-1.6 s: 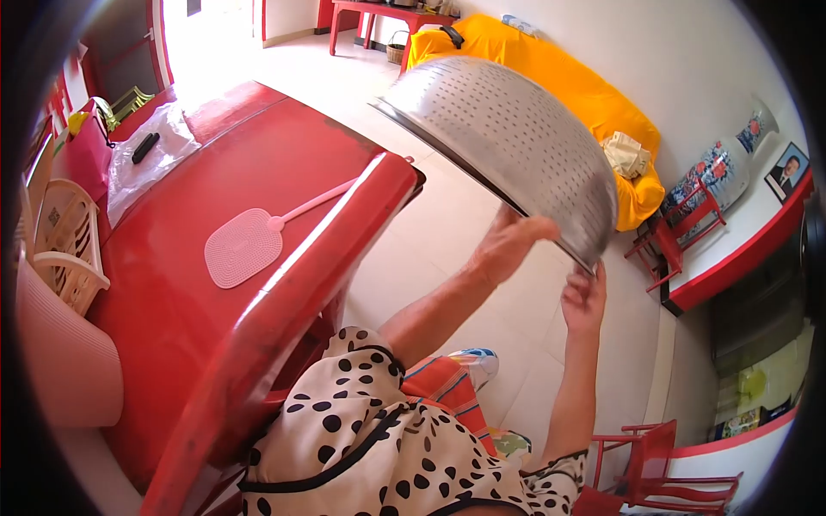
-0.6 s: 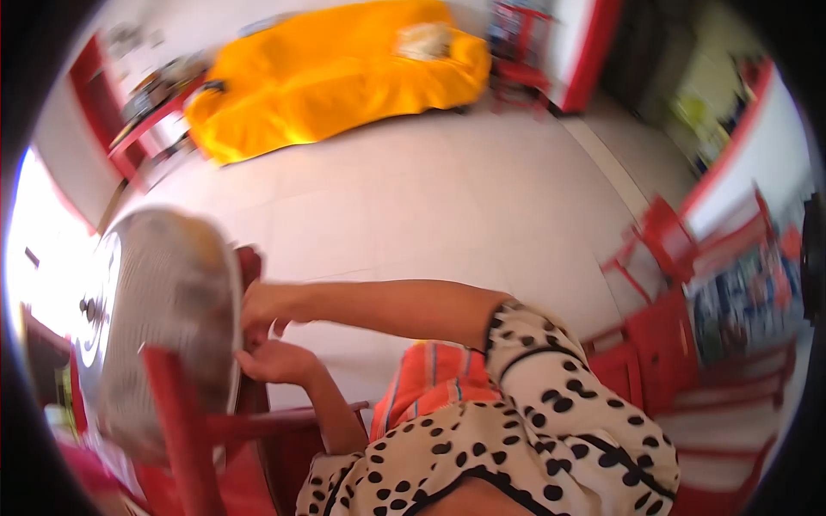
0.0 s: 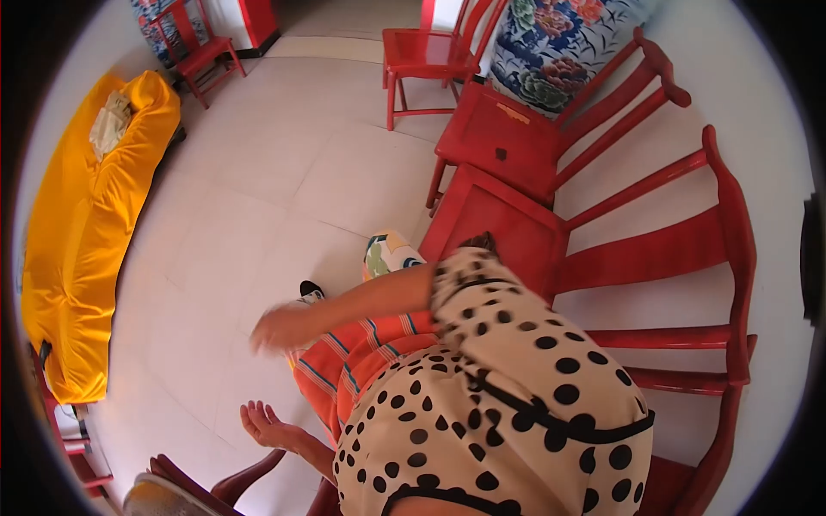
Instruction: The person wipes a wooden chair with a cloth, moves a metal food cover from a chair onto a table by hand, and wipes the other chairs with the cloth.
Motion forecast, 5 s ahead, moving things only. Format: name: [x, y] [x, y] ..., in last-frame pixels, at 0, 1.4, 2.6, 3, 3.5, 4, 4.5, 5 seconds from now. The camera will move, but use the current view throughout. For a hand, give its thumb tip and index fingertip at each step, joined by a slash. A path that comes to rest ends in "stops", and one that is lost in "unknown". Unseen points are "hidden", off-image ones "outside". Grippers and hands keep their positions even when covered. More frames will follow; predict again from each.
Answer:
dark brown cloth: [480, 241] [535, 135] [478, 119] [522, 142] [519, 138] [485, 121] [467, 105] [481, 108]
left hand: [249, 411]/[242, 405] [456, 233]/[448, 198] [457, 230]/[447, 198] [458, 230]/[448, 198] [426, 245]/[428, 232] [408, 255]/[417, 245] [402, 245]/[410, 236] [382, 177]/[381, 177]
right hand: [268, 351]/[257, 351] [529, 148]/[542, 137] [475, 151]/[468, 138] [515, 175]/[516, 162] [509, 172]/[512, 159] [472, 148]/[478, 137] [455, 141]/[461, 129] [455, 141]/[461, 129]

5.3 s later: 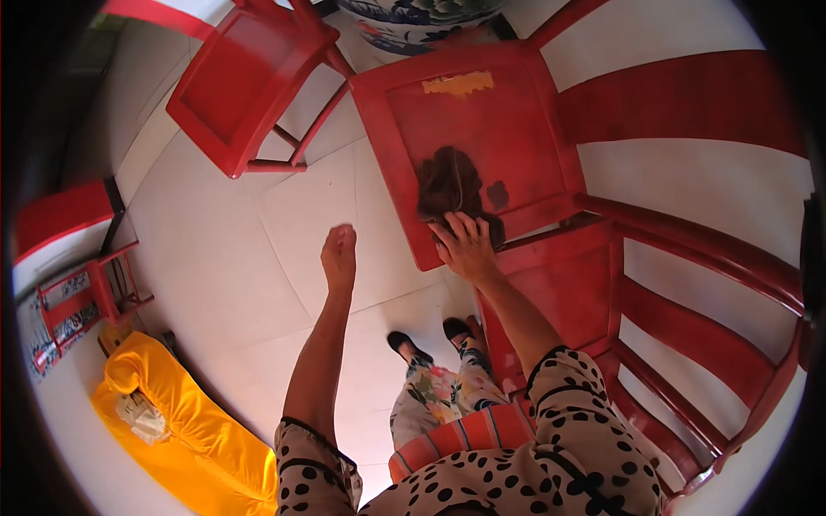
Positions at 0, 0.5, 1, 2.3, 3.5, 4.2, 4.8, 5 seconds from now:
dark brown cloth: [452, 188] [449, 197] [444, 208] [453, 186] [458, 176] [433, 171] [446, 158] [448, 169]
left hand: [349, 229]/[350, 227] [366, 91]/[350, 79] [411, 61]/[397, 66] [414, 63]/[399, 65] [420, 54]/[402, 68] stops
right hand: [440, 244]/[433, 224] [442, 245]/[435, 225] [440, 249]/[433, 226] [448, 219]/[453, 198] [420, 153]/[442, 148] [396, 96]/[401, 94] [459, 137]/[462, 145] [430, 107]/[442, 110]

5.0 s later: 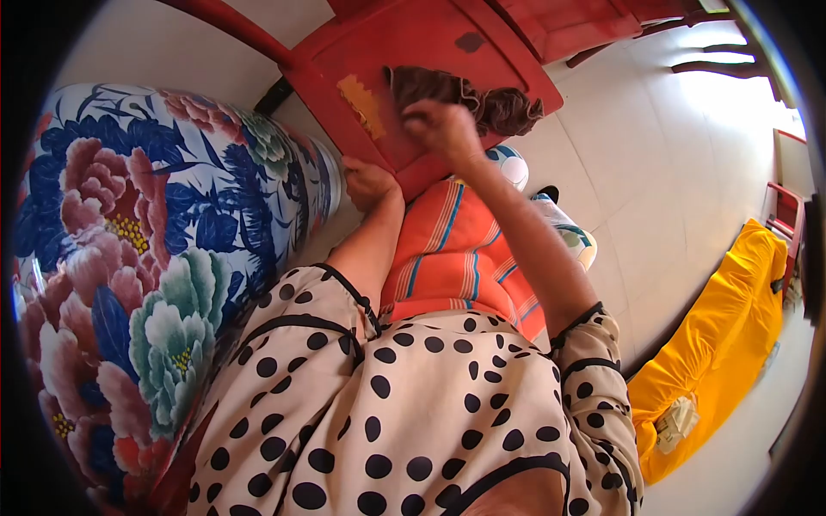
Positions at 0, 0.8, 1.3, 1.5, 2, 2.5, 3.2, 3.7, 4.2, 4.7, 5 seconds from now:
dark brown cloth: [458, 99] [444, 117] [448, 115] [444, 115] [442, 113] [451, 112] [463, 109] [458, 84] [453, 84] [448, 79] [447, 78]
left hand: [345, 157]/[360, 172] [346, 155]/[361, 171] [344, 156]/[363, 171] [346, 155]/[361, 171] [344, 157]/[360, 171] [345, 158]/[362, 173] [426, 114]/[416, 112] outside [439, 57]/[445, 35] [440, 18]/outside [436, 12]/outside
right hand: [413, 123]/[411, 111] [392, 168]/[381, 149] [395, 170]/[388, 148] [394, 164]/[383, 148] [511, 124]/[505, 97] [573, 253]/[574, 242] stops

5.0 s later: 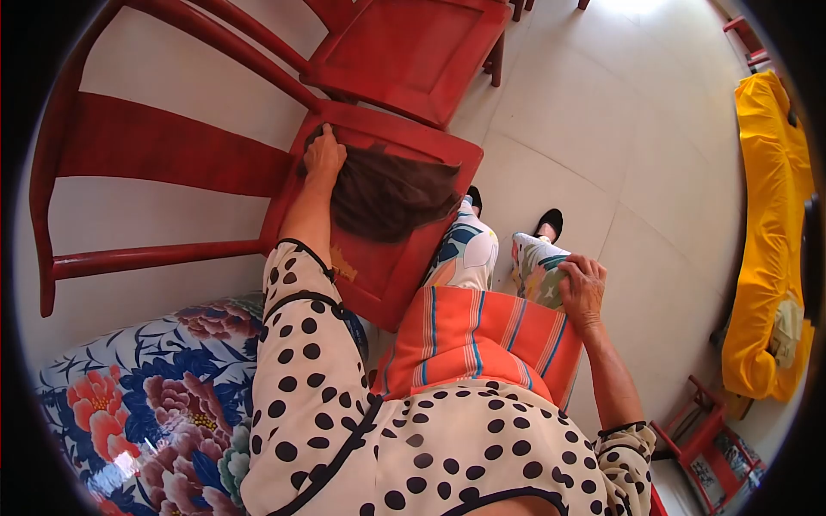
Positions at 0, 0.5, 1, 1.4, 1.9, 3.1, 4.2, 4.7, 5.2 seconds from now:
dark brown cloth: [385, 190] [383, 191] [371, 203] [371, 205] [371, 203] [375, 222] [371, 203] [420, 162] [352, 124]
left hand: [336, 145]/[324, 124] [329, 152]/[317, 137] [305, 216]/[290, 212] [295, 233]/[290, 233] [301, 241]/[288, 239] [379, 294]/[381, 285] [425, 237]/[406, 206] [469, 155]/[460, 143] [359, 124]/[342, 107]

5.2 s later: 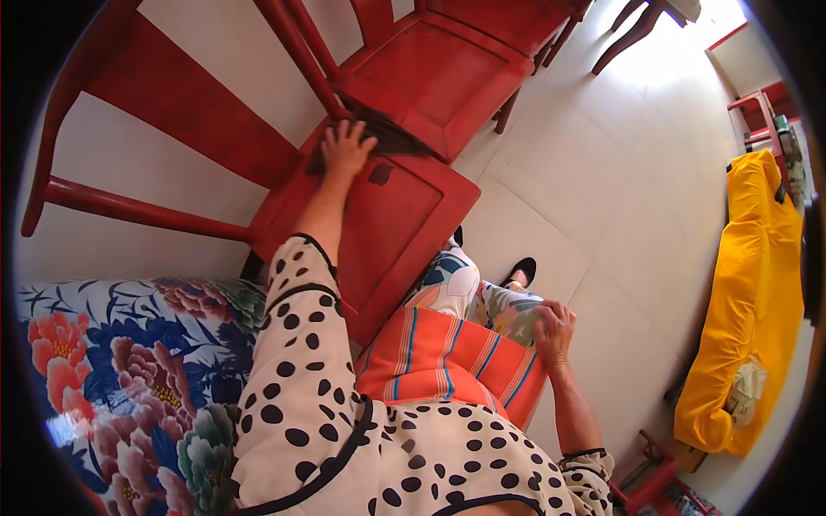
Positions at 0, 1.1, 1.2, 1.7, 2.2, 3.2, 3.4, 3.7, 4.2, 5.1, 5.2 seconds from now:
dark brown cloth: [365, 139] [293, 198] [287, 204] [293, 225] [358, 289] [459, 180] [463, 174] [452, 185] [385, 237] [362, 198] [363, 198]
left hand: [372, 141]/[360, 121] [278, 210]/[266, 201] [268, 207]/[256, 202] [287, 249]/[275, 238] [366, 326]/[362, 307] [473, 212]/[479, 183] [478, 210]/[484, 180] [460, 223]/[461, 196] [382, 270]/[371, 246] [358, 200]/[347, 166] [358, 199]/[346, 165]

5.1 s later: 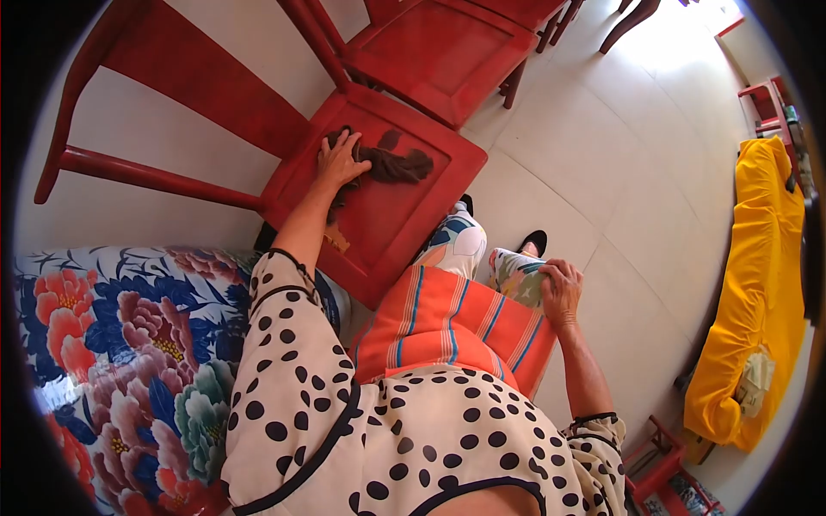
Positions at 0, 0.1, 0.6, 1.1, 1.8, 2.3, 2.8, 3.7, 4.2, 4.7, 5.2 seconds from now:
dark brown cloth: [370, 165] [372, 165] [374, 165] [377, 162] [372, 162] [374, 164] [387, 174] [385, 174] [378, 199] [376, 202] [382, 207]
left hand: [367, 167]/[356, 135] [367, 165]/[355, 133] [352, 145]/[348, 135] [351, 128]/[340, 120] [347, 122]/[344, 105] [355, 131]/[358, 115] [424, 176]/[432, 158] [411, 156]/[413, 143] [342, 170]/[339, 175] [386, 173]/[383, 165] [398, 179]/[397, 178]

